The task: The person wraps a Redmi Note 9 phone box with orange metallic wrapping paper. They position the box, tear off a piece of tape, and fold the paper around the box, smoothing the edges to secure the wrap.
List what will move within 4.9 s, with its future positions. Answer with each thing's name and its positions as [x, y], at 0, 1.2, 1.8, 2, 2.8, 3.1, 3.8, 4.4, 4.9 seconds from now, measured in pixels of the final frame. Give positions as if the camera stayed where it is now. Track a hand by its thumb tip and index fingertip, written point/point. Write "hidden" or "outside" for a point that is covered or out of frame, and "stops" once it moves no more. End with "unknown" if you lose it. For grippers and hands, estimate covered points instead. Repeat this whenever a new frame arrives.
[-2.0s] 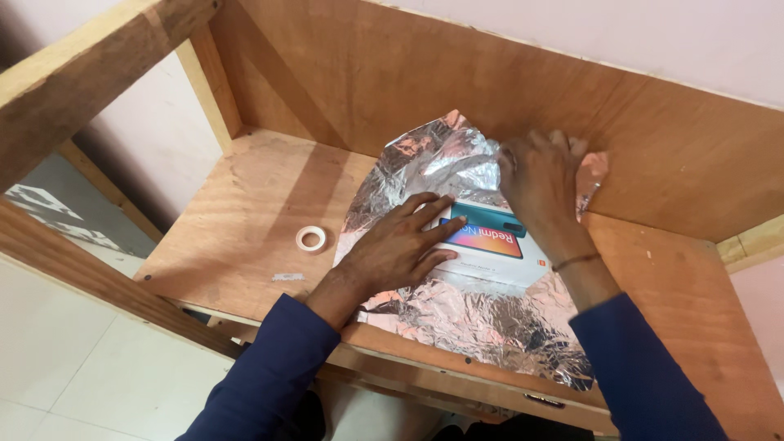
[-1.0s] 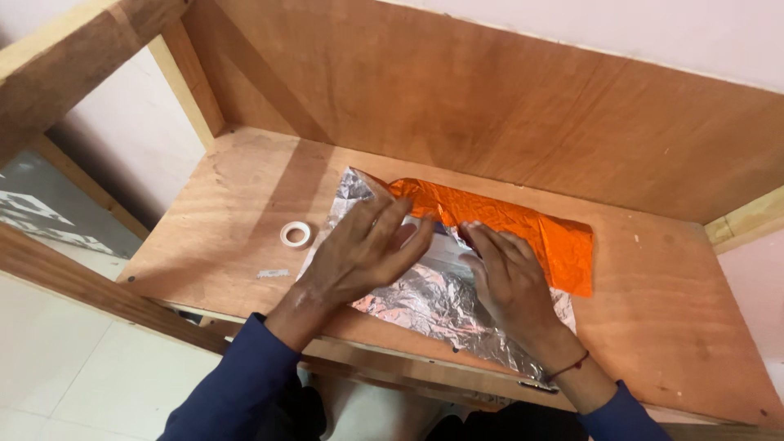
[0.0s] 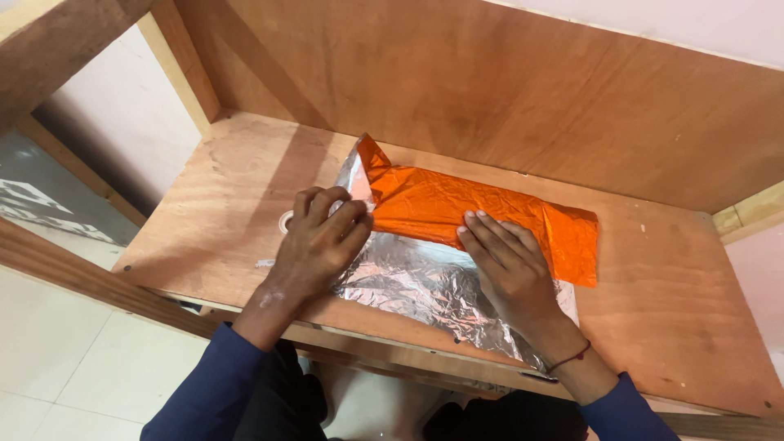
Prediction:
orange and silver metallic wrapping paper: [456, 239] [448, 231] [454, 239] [454, 244] [469, 232] [466, 226] [466, 258] [466, 255] [481, 263]
white Redmi Note 9 phone box: [445, 264] [445, 264] [445, 264] [445, 264] [445, 264] [445, 264] [445, 264] [432, 235] [437, 249]
left hand: [356, 234]/[361, 220] [324, 204]/[329, 208] [409, 223]/[428, 200] [428, 238]/[448, 196] [423, 222]/[436, 202] [425, 217]/[432, 199] [429, 171]/[434, 172] [405, 154]/[415, 155] [407, 163]/[421, 158]
right hand: [480, 250]/[462, 226] [483, 248]/[466, 226] [478, 245]/[467, 225] [476, 245]/[467, 223] [541, 224]/[548, 178] [540, 222]/[540, 200] [513, 257]/[532, 237] [463, 250]/[434, 167] [491, 236]/[426, 197]

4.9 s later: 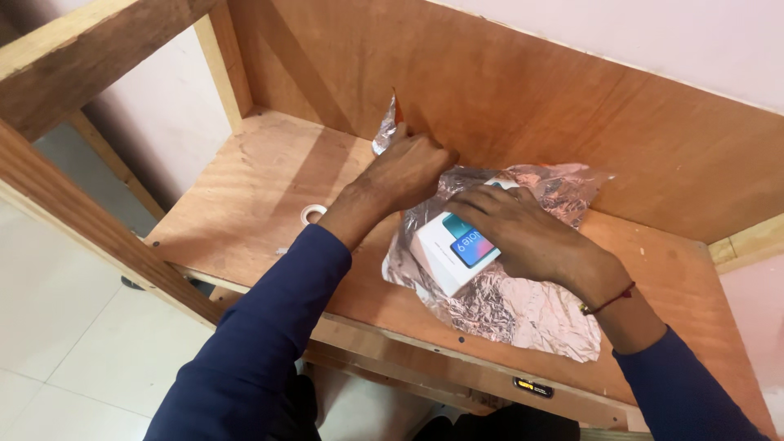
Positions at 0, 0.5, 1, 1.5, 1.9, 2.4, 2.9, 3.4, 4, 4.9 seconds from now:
orange and silver metallic wrapping paper: [490, 276] [487, 279] [486, 276] [468, 222] [484, 265] [492, 280] [496, 272] [501, 266] [505, 290] [500, 288]
white Redmi Note 9 phone box: [472, 238] [474, 242] [482, 249] [492, 241] [496, 247] [499, 238] [501, 235] [511, 241] [531, 252] [542, 237]
left hand: [428, 173]/[441, 171] [430, 176]/[448, 171] [472, 212]/[466, 209] [465, 284]/[470, 255] [441, 254]/[446, 234] [463, 271]/[472, 213] [458, 272]/[469, 197] [465, 276]/[477, 200] [475, 279]/[501, 208] [479, 282]/[507, 212]
right hand: [504, 248]/[445, 206] [519, 254]/[451, 204] [506, 216]/[496, 180] [539, 218]/[521, 199] [561, 236]/[552, 224] [617, 201]/[627, 187] [528, 382]/[543, 315] [520, 386]/[508, 359] [454, 389]/[444, 353] [579, 188]/[595, 180]

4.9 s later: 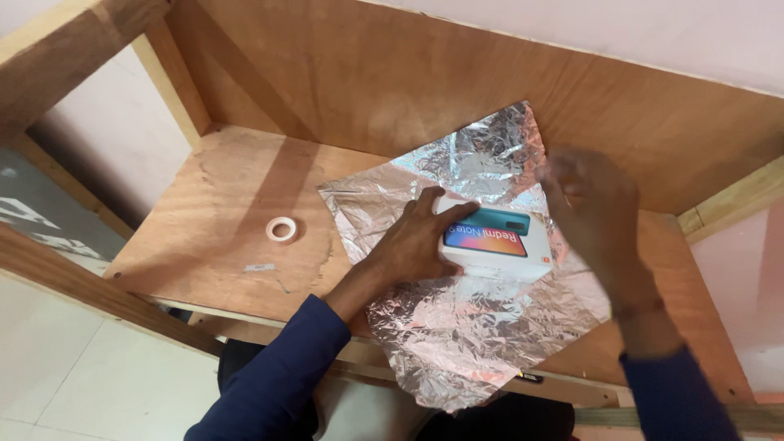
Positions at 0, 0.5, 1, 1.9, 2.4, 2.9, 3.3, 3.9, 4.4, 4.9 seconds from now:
orange and silver metallic wrapping paper: [475, 282] [471, 282] [465, 276] [471, 265] stops
white Redmi Note 9 phone box: [488, 238] [483, 240] [472, 251] hidden hidden hidden hidden hidden hidden hidden
left hand: [455, 277]/[475, 204] [453, 276]/[474, 203] [448, 275]/[452, 211] [443, 264]/[418, 233] [431, 241]/[461, 208] [422, 246]/[454, 215] [432, 256]/[456, 227] [431, 255]/[466, 234] [429, 257]/[462, 233] [407, 270]/[449, 241]
right hand: [543, 173]/[558, 163] [510, 147]/[521, 124] [525, 261]/[510, 251] [522, 290]/[503, 270] [534, 287]/[499, 251] [579, 246]/[584, 236] [611, 265]/[601, 251] [486, 237]/[494, 219] [481, 273]/[490, 232] [473, 278]/[492, 232]

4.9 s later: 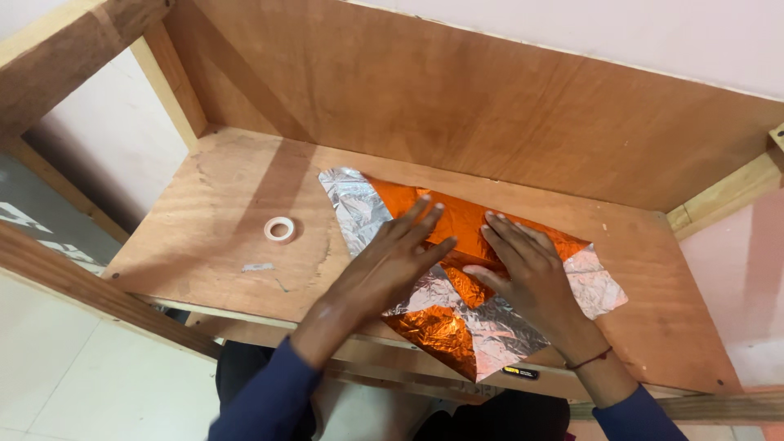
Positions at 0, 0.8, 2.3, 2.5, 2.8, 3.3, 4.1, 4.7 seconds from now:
orange and silver metallic wrapping paper: [468, 263] [457, 264] [484, 244] [480, 239] [471, 235] stops
left hand: [407, 268]/[446, 239] [415, 378]/[435, 367] [491, 195]/[498, 184] [482, 183]/[487, 173] [486, 182]/[476, 163] [428, 243]/[405, 227] [343, 228]/[339, 227] [460, 267]/[465, 236]
right hand: [469, 273]/[487, 229] [470, 273]/[487, 231] [536, 247]/[509, 226] [524, 244]/[503, 224] [505, 235]/[504, 228] [503, 234]/[501, 220] stops

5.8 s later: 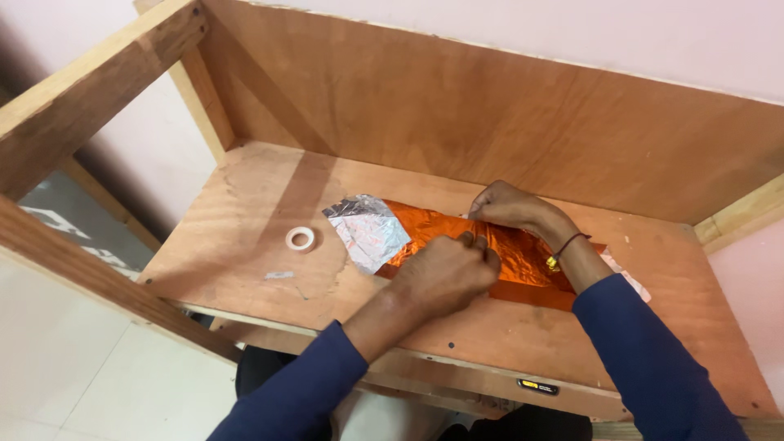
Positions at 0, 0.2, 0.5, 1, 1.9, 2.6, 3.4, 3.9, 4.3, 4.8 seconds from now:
orange and silver metallic wrapping paper: [490, 247] [493, 251] [491, 257] [500, 256] [511, 264] [506, 263] [508, 259] [507, 255] [501, 252] [495, 260]
left hand: [480, 277]/[476, 262] [481, 288]/[473, 258] [481, 296]/[465, 264] [487, 291]/[474, 264] [494, 298]/[478, 262] [496, 292]/[481, 257] [497, 289]/[485, 252] [496, 283]/[487, 245] [487, 273]/[485, 247] [501, 233]/[470, 234]
right hand: [471, 217]/[479, 227] [477, 231]/[475, 230] [478, 223]/[476, 228] [609, 249]/[606, 242] [636, 331]/[638, 320] [641, 304]/[641, 305] [504, 315]/[532, 265] [503, 301]/[574, 252] [471, 295]/[513, 244] [462, 300]/[514, 243]

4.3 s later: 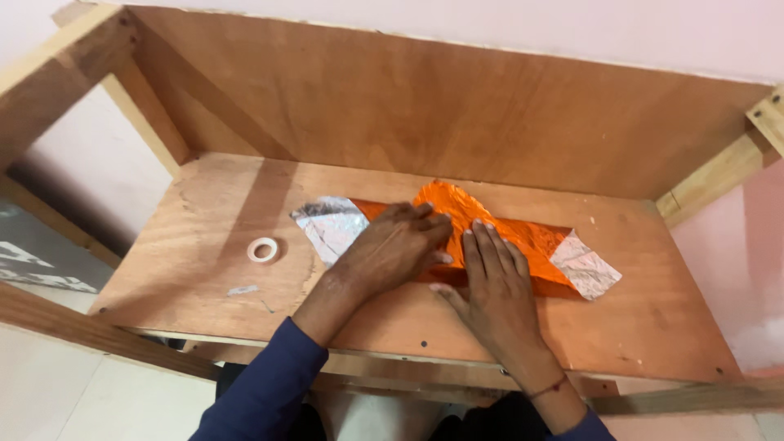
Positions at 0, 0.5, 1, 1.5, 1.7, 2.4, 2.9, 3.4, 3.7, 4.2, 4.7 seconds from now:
orange and silver metallic wrapping paper: [458, 241] [454, 250] [451, 241] [445, 238] [445, 239] [439, 244] [432, 240] [432, 235] [423, 240] stops
left hand: [446, 264]/[443, 238] [459, 222]/[431, 226] [401, 210]/[411, 200] [302, 223]/[300, 204] [312, 210]/[299, 202] [318, 178]/[313, 183] [348, 168]/[335, 180] [319, 194]/[313, 185] [317, 165]/[315, 156] [411, 289]/[397, 237] [395, 277]/[379, 239]
right hand: [433, 287]/[469, 233] [424, 293]/[469, 232] [426, 292]/[471, 232] [426, 291]/[470, 233] [419, 291]/[471, 230] [397, 237]/[446, 247] [410, 235]/[464, 252] [421, 233]/[472, 250] [427, 233]/[470, 244] [440, 230]/[474, 240] [438, 233]/[474, 245]

